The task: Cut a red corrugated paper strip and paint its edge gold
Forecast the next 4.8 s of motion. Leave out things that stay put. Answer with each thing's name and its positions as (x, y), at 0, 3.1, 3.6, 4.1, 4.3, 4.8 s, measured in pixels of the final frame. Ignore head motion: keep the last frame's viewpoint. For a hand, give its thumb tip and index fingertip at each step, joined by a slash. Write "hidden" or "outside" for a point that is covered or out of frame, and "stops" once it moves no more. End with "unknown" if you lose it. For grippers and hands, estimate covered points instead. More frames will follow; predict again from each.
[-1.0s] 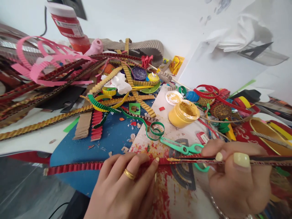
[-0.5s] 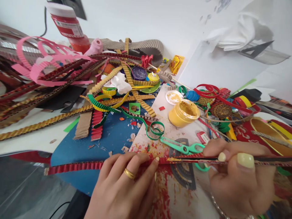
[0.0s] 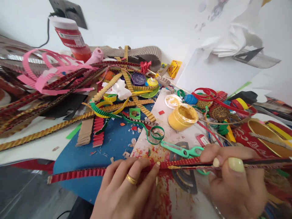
thin dark red paintbrush: (227, 164) (228, 146) (252, 159) (224, 155) (222, 155) (221, 155)
long red corrugated paper strip: (148, 167) hidden (138, 164) (137, 165) stops
right hand: (223, 163)/(211, 166) (240, 148)/(221, 147) (260, 157)/(234, 159) (225, 153)/(207, 156) (223, 154)/(206, 155) (220, 152)/(204, 155)

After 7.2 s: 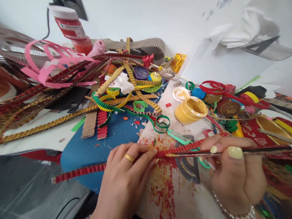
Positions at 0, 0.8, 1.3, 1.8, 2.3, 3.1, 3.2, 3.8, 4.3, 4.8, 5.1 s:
thin dark red paintbrush: (226, 153) (220, 150) (221, 149) (220, 151) (222, 152) (236, 152) (236, 152) (231, 146) (226, 146) (229, 147) (282, 159)
left hand: (152, 157)/(157, 154) (151, 158)/(156, 153) (150, 157)/(156, 154) (151, 158)/(156, 154) (150, 157)/(156, 154) (153, 157)/(158, 154) (153, 157)/(158, 154) (153, 156)/(152, 140) (152, 155)/(153, 144) stops
right hand: (229, 150)/(214, 153) (219, 147)/(207, 150) (221, 147)/(209, 150) (221, 149)/(209, 151) (224, 149)/(210, 152) (219, 151)/(205, 151) (219, 151)/(206, 152) (215, 146)/(204, 145) (213, 145)/(202, 146) (215, 145)/(204, 146) outside/(290, 158)

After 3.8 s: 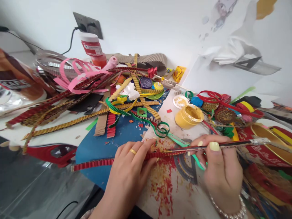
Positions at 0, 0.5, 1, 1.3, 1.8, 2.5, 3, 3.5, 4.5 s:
thin dark red paintbrush: (220, 145) (216, 145) (219, 146) (257, 154) (248, 108) (244, 112) (224, 142) (211, 152) (211, 154)
left hand: (154, 153)/(154, 140) (154, 153)/(155, 144) (153, 153)/(155, 144) (152, 154)/(154, 144) (152, 155)/(152, 142) (152, 153)/(154, 143) (153, 154)/(154, 145) stops
right hand: (208, 146)/(198, 145) (205, 145)/(197, 146) (207, 144)/(198, 145) (280, 155)/(263, 153) (242, 106)/(228, 106) (256, 106)/(238, 111) (233, 135)/(215, 144) (213, 149)/(201, 153) (212, 151)/(202, 158)

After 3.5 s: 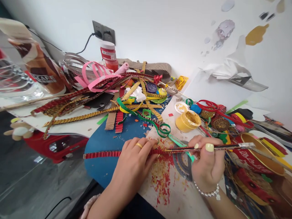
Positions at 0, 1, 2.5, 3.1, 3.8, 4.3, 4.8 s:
thin dark red paintbrush: (205, 148) (205, 150) (210, 147) (210, 149) (211, 150) (211, 149) (205, 148)
right hand: (207, 146)/(197, 150) (206, 147)/(198, 153) (202, 146)/(193, 149) (203, 146)/(194, 150) (205, 147)/(194, 153) (203, 146)/(194, 150) (205, 156)/(194, 150)

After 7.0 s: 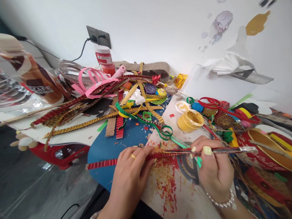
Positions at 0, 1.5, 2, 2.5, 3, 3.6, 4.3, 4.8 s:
thin dark red paintbrush: (212, 151) (213, 151) (214, 152) (212, 153) (211, 152) (236, 150) (223, 114) (236, 117)
right hand: (203, 149)/(194, 154) (204, 149)/(194, 155) (205, 149)/(194, 154) (204, 150)/(195, 157) (205, 150)/(195, 157) (247, 159)/(234, 147) (218, 113)/(208, 116) (230, 115)/(218, 115)

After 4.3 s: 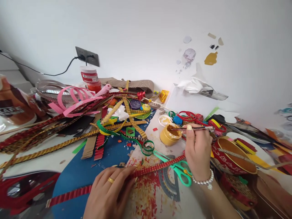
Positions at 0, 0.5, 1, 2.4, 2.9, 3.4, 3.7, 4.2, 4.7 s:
thin dark red paintbrush: (193, 128) (202, 131) (193, 155) (178, 164) (177, 165) stops
long red corrugated paper strip: (133, 175) (134, 174) (130, 177) (127, 179) stops
right hand: (188, 128)/(183, 130) (196, 130)/(190, 129) (198, 153)/(184, 156) (179, 161)/(171, 166) (177, 162)/(169, 167) stops

